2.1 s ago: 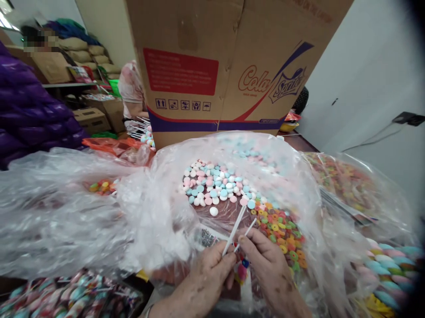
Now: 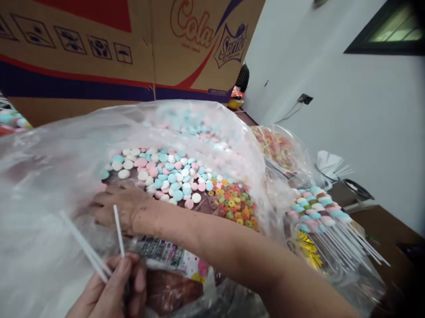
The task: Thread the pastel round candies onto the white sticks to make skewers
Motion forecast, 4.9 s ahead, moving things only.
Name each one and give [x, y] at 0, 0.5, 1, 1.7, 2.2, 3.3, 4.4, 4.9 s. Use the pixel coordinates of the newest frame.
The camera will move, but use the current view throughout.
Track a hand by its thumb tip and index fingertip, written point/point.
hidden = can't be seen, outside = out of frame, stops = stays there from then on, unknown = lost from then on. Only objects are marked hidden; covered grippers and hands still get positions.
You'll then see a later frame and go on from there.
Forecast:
bunch of white sticks: hidden [102, 246] [120, 239] [108, 258] [148, 239] [150, 237] [152, 237] [164, 236]
white skewer stick: hidden [128, 234] [142, 232] [143, 258] [169, 233] [169, 230] [171, 231] [180, 229]
pink round candy: hidden hidden hidden hidden [195, 219] [195, 219] [193, 205] [197, 199]
right hand: [94, 221]/[96, 214] [152, 186]/[147, 189] [188, 202]/[188, 208] [192, 217]/[189, 221] [198, 196]/[196, 199] [199, 206]/[196, 212] [196, 204]/[193, 208] [196, 198]/[195, 194]

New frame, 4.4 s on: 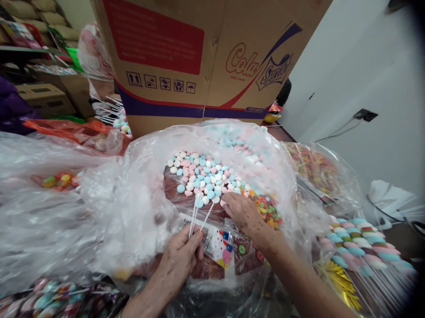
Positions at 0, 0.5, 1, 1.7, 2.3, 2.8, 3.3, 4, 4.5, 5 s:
bunch of white sticks: [194, 216] [201, 219] [203, 220] [202, 218] [198, 219] [200, 218] [206, 219] [205, 220] [204, 218] [194, 220]
white skewer stick: [207, 216] [213, 218] [214, 220] [212, 222] [210, 217] [212, 217] [216, 219] [216, 220] [213, 220] [206, 217]
pink round candy: [224, 203] [230, 198] [226, 202] [220, 208] [206, 225] [209, 221] [212, 225] [213, 225] [209, 227] [204, 221]
yellow-green candy ring: hidden hidden hidden hidden hidden hidden [226, 205] [220, 213] [214, 213] [208, 212]
right hand: [226, 203]/[223, 206] [229, 196]/[228, 194] [228, 200]/[225, 195] [222, 209]/[217, 200] [220, 221]/[208, 211] [244, 209]/[242, 212] [229, 205]/[228, 208] [232, 204]/[226, 203] [221, 224]/[211, 216] [219, 194]/[216, 194]

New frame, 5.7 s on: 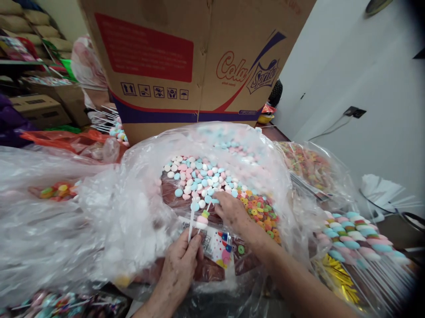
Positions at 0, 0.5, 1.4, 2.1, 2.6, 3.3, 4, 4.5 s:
bunch of white sticks: [191, 224] [194, 223] [198, 221] [205, 222] [205, 221] [201, 221] [198, 220] [199, 223]
white skewer stick: [204, 218] [206, 219] [209, 220] [212, 222] [213, 222] [208, 224] stops
pink round candy: [202, 223] [204, 223] [207, 225] [210, 227] [210, 227] [206, 229] stops
yellow-green candy ring: [205, 215] [207, 215] [211, 217] [214, 220] [214, 219] [211, 220] stops
blue and white round candy: [215, 201] [221, 203] [222, 202] [220, 208] [218, 208] [209, 218] [211, 215] [213, 216]
right hand: [218, 205]/[212, 203] [224, 205]/[219, 203] [222, 205]/[217, 201] [224, 209]/[218, 199] [224, 213]/[213, 203] [214, 223]/[203, 211] [237, 206]/[236, 212] [242, 214]/[239, 219]

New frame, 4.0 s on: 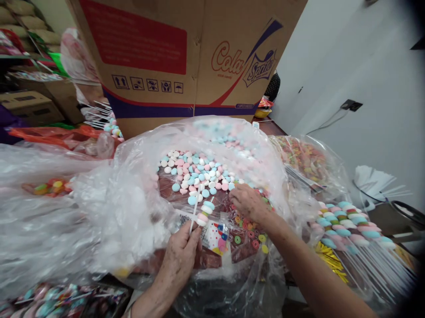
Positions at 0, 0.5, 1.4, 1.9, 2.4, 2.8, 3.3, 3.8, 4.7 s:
bunch of white sticks: [195, 213] [196, 216] [203, 215] [198, 218] [199, 216] [198, 217] [198, 215] [198, 218] [206, 214]
white skewer stick: [205, 215] [206, 216] [210, 218] [208, 217] [208, 217] [208, 216] [209, 216] [209, 217] [212, 221]
pink round candy: [202, 220] [203, 221] [206, 223] [205, 223] [205, 222] [205, 222] [205, 221] [206, 222] [208, 226]
yellow-green candy ring: [205, 215] [206, 216] [210, 218] [208, 217] [208, 217] [208, 216] [208, 216] [209, 217] [212, 221]
blue and white round candy: [208, 208] [209, 209] [214, 211] [212, 210] [212, 210] [212, 209] [212, 209] [213, 209] [217, 214]
right hand: [233, 199]/[233, 205] [238, 206]/[236, 211] [226, 202]/[223, 200] [229, 199]/[221, 200] [232, 212]/[229, 217] [240, 212]/[237, 218] [241, 214]/[240, 221] [238, 219]/[236, 222] [228, 208]/[224, 206]

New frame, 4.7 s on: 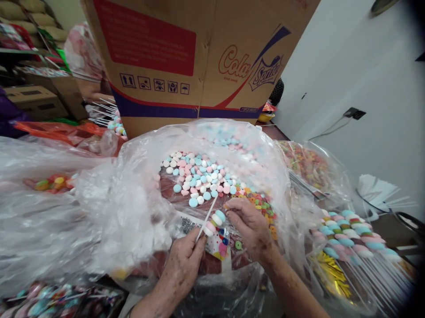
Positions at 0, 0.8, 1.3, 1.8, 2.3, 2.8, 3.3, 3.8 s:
bunch of white sticks: [207, 217] [205, 217] [182, 215] [178, 214] [181, 212] [186, 215] [195, 216] [199, 215]
white skewer stick: [213, 224] [211, 225] [196, 213] [193, 211] [195, 211] [198, 215] [207, 216] [210, 218]
pink round candy: [209, 230] [208, 230] [193, 221] [190, 219] [192, 219] [196, 221] [203, 224] [205, 226]
yellow-green candy ring: [213, 224] [211, 225] [196, 215] [192, 213] [194, 214] [198, 215] [206, 217] [209, 220]
blue and white round candy: [218, 217] [215, 219] [197, 207] [195, 205] [196, 205] [201, 207] [209, 210] [213, 213]
orange candy ring: [226, 208] [219, 212] [199, 200] [197, 196] [200, 197] [205, 199] [215, 202] [217, 206]
left hand: [205, 236]/[208, 247] [206, 234]/[206, 250] [195, 228]/[195, 243] [194, 227]/[193, 241] [194, 228]/[194, 242] [197, 230]/[197, 244] [200, 232]/[200, 247] [202, 233]/[200, 249]
right hand: [230, 212]/[227, 210] [226, 217]/[218, 215] [220, 191]/[215, 192] [213, 198]/[205, 197] [227, 205]/[221, 205] [221, 204]/[217, 204] [222, 198]/[219, 195] [224, 198]/[221, 191]

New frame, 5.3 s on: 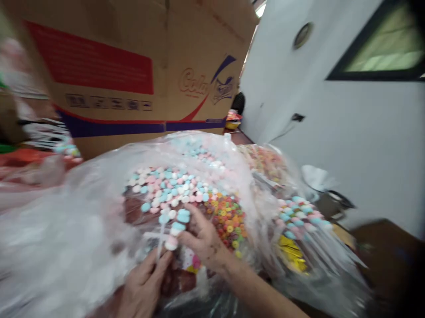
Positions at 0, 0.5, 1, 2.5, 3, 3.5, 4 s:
bunch of white sticks: [161, 240] hidden hidden [153, 232] [158, 230] [160, 229] [163, 228]
white skewer stick: [177, 230] [296, 183] hidden hidden hidden hidden hidden
blue and white round candy: [177, 229] [296, 186] hidden hidden hidden hidden hidden
blue round candy: [183, 216] [294, 177] hidden hidden hidden hidden hidden
right hand: [174, 235]/[178, 206] [298, 190]/[293, 174] [311, 197]/[306, 195] [188, 219]/[186, 222] [186, 208]/[182, 213] [189, 212]/[187, 215] [192, 209]/[185, 208]

